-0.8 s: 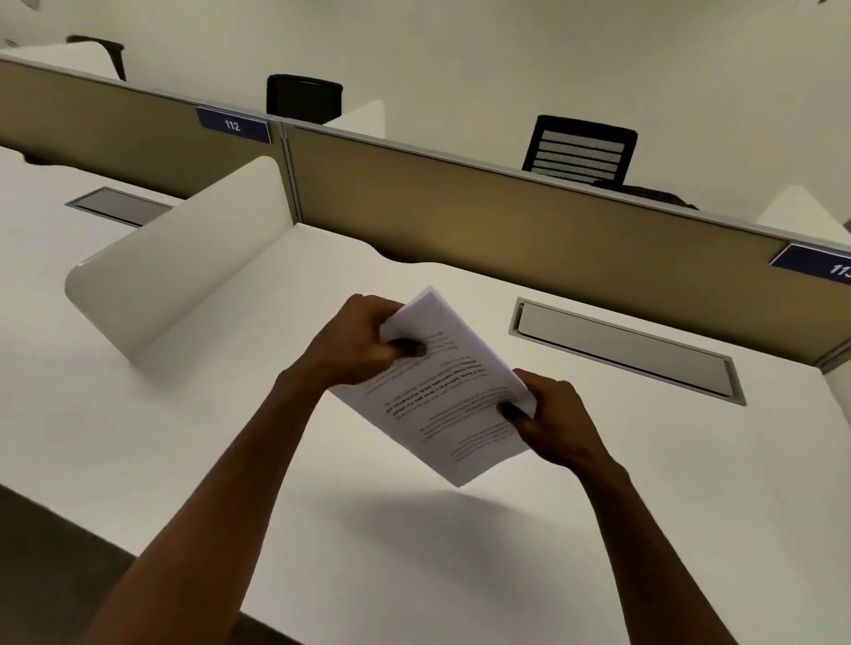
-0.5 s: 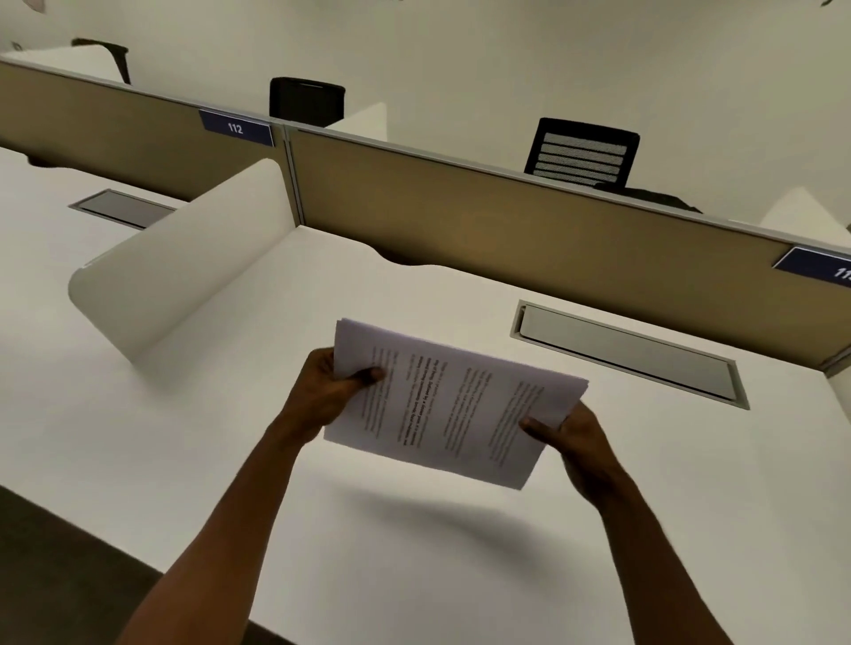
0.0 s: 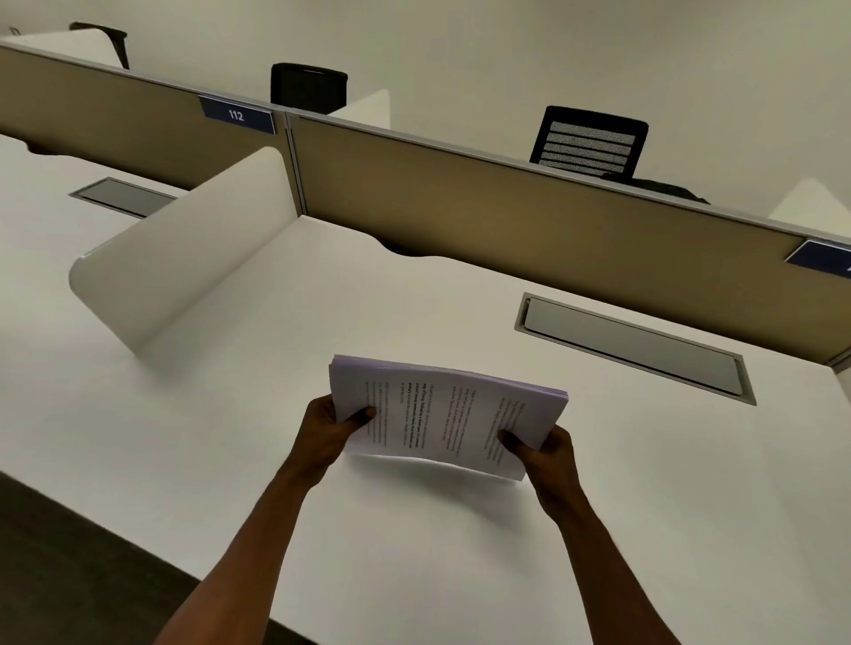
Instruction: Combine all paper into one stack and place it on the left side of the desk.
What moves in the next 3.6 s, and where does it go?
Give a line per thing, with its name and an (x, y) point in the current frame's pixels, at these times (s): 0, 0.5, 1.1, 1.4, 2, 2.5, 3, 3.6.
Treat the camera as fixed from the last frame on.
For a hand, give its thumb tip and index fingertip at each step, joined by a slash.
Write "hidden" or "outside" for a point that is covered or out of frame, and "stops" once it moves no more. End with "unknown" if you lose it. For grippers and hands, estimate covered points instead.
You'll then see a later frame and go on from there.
stack of printed white paper: (443, 418) (437, 417) (416, 355) (400, 354) (374, 354) (344, 302) (306, 255) (302, 259)
left hand: (373, 409)/(372, 397) (375, 409)/(364, 383) (365, 327)/(373, 334) (337, 345)/(346, 337) (328, 359)/(331, 353) (306, 288)/(289, 258) (274, 243)/(275, 236) (281, 239)/(271, 238)
right hand: (499, 434)/(508, 414) (496, 434)/(503, 416) (482, 330)/(482, 301) (426, 382)/(430, 346) (392, 378)/(399, 360) (371, 303)/(390, 291) (332, 253)/(345, 244) (322, 261)/(334, 265)

